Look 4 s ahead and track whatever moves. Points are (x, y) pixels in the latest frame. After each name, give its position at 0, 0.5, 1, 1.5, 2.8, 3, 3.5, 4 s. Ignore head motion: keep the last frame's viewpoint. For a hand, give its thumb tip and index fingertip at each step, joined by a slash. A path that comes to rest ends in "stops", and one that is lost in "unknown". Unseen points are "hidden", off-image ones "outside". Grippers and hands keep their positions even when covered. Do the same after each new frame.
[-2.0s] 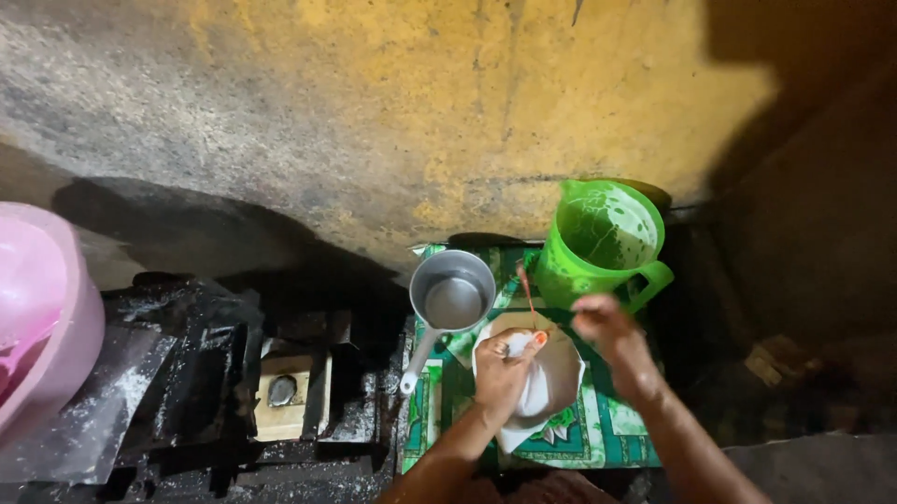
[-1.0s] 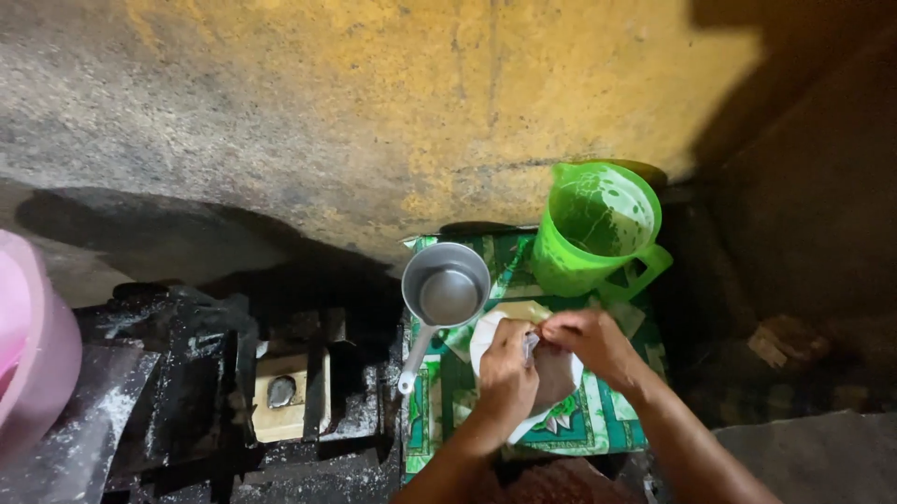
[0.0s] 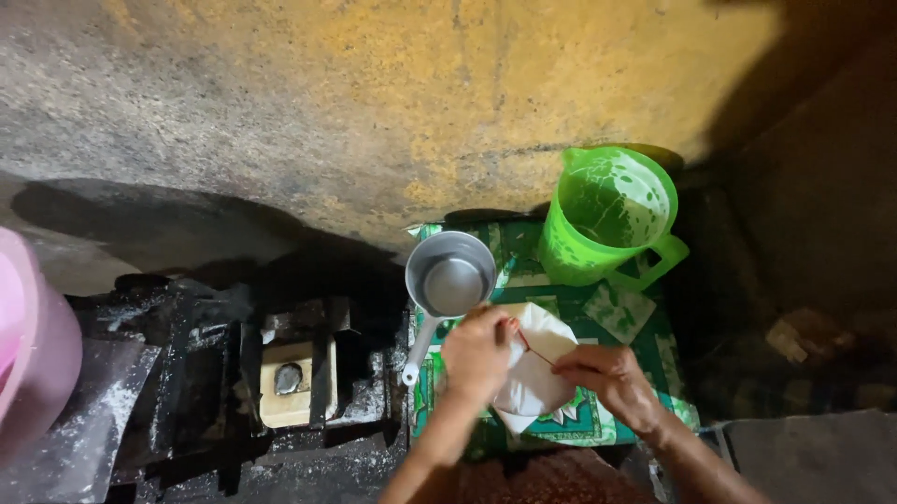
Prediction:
clear bag of white liquid: (533, 370) (530, 366) (529, 362) (533, 351) (527, 355) (529, 353) (535, 357) (532, 364)
red plastic tie: (538, 356) (550, 384) (545, 384) (540, 385) (540, 392) (543, 394) (548, 403) (517, 392)
left hand: (510, 327)/(510, 321) (538, 366)/(539, 387) (554, 408)/(553, 404) (539, 372)/(534, 374) (540, 396)/(531, 380) (539, 386)/(532, 384) (519, 385)/(526, 402) (490, 378)/(499, 374)
right hand: (564, 371)/(556, 371) (571, 374)/(574, 380) (582, 395)/(593, 402) (552, 408)/(564, 425) (550, 391)/(547, 386) (554, 392)/(554, 394) (590, 401)/(583, 414) (550, 421)/(512, 394)

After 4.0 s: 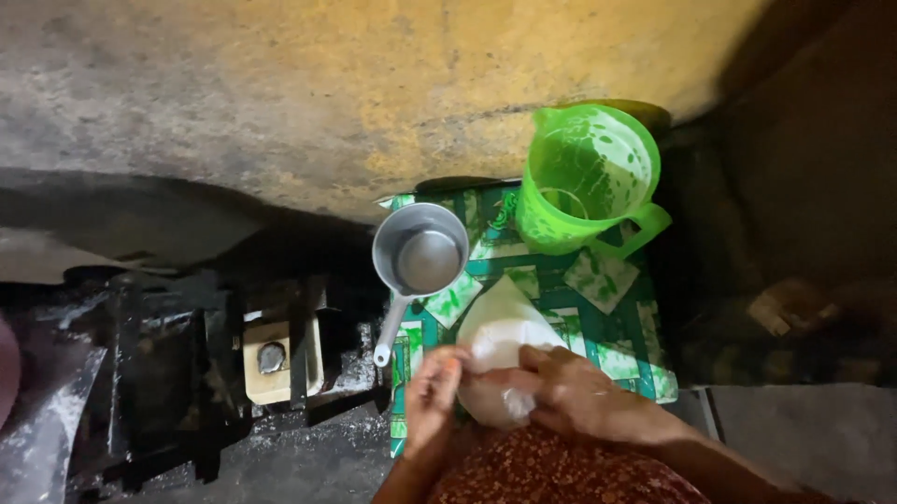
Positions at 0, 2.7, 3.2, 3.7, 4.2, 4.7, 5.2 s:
right hand: (525, 405)/(485, 381) outside outside outside outside outside outside

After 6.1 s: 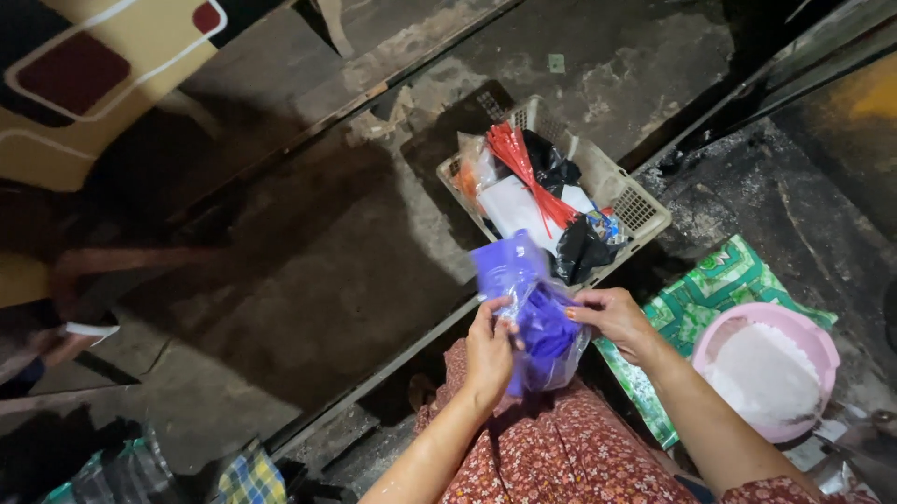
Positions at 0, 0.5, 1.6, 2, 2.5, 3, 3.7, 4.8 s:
clear pack of purple bags: (530, 311) (520, 278) (481, 218) stops
purple plastic carrier bag: (549, 322) (600, 255) (569, 273) (456, 447) outside outside outside outside
left hand: (500, 323)/(510, 301) (517, 277)/(508, 251) (532, 351)/(537, 329) outside/(428, 497) outside outside outside outside
right hand: (563, 315)/(567, 313) (684, 298)/(669, 286) (588, 173)/(573, 187) (428, 362)/(401, 373) outside outside outside outside

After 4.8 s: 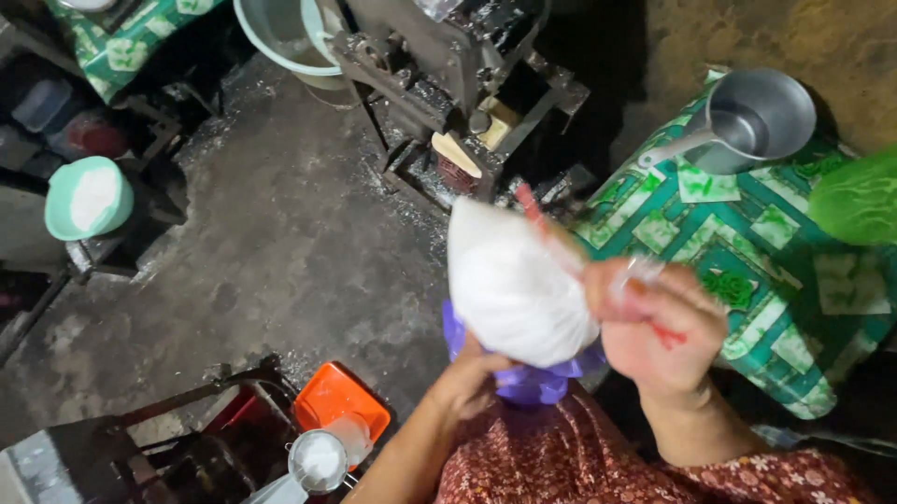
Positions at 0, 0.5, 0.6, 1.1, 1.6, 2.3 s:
clear bag of white liquid: (519, 287) (475, 385) (502, 373) (603, 390) (659, 477) hidden
red plastic tie: (563, 252) (492, 364) (509, 344) (658, 384) (701, 477) hidden
purple plastic carrier bag: (521, 372) (450, 352) (476, 352) (574, 356) (641, 457) outside
left hand: (510, 373)/(487, 306) (399, 323)/(427, 313) (436, 332)/(469, 328) (538, 459)/(564, 452) (643, 381)/(717, 408) outside
right hand: (637, 289)/(650, 328) (523, 374)/(551, 396) (539, 350)/(553, 372) (669, 376)/(672, 416) (664, 493)/outside outside

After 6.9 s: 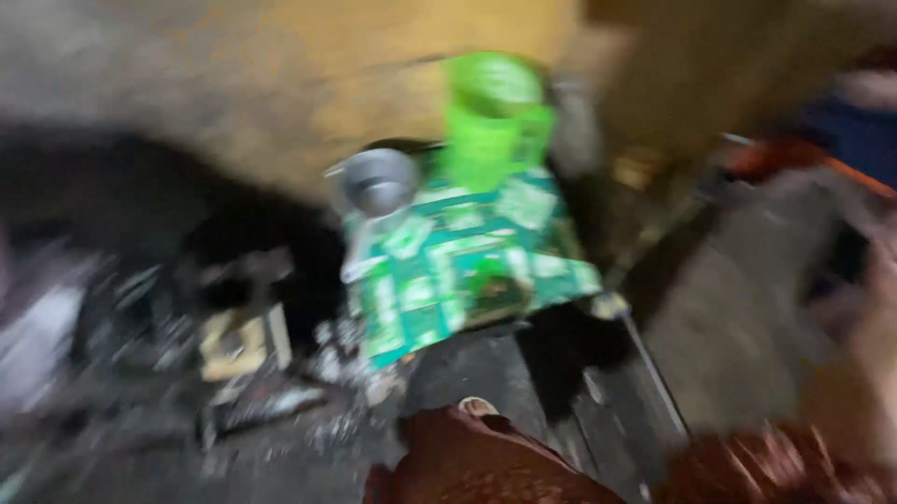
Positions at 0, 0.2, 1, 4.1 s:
right hand: (870, 189)/(873, 184) (558, 153)/(575, 156) outside outside

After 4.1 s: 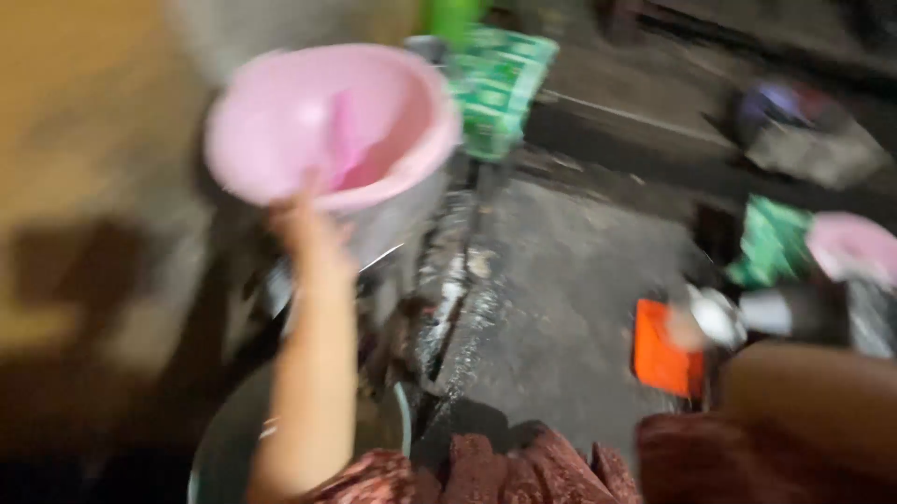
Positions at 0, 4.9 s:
pink plastic hand brush: (341, 137) outside

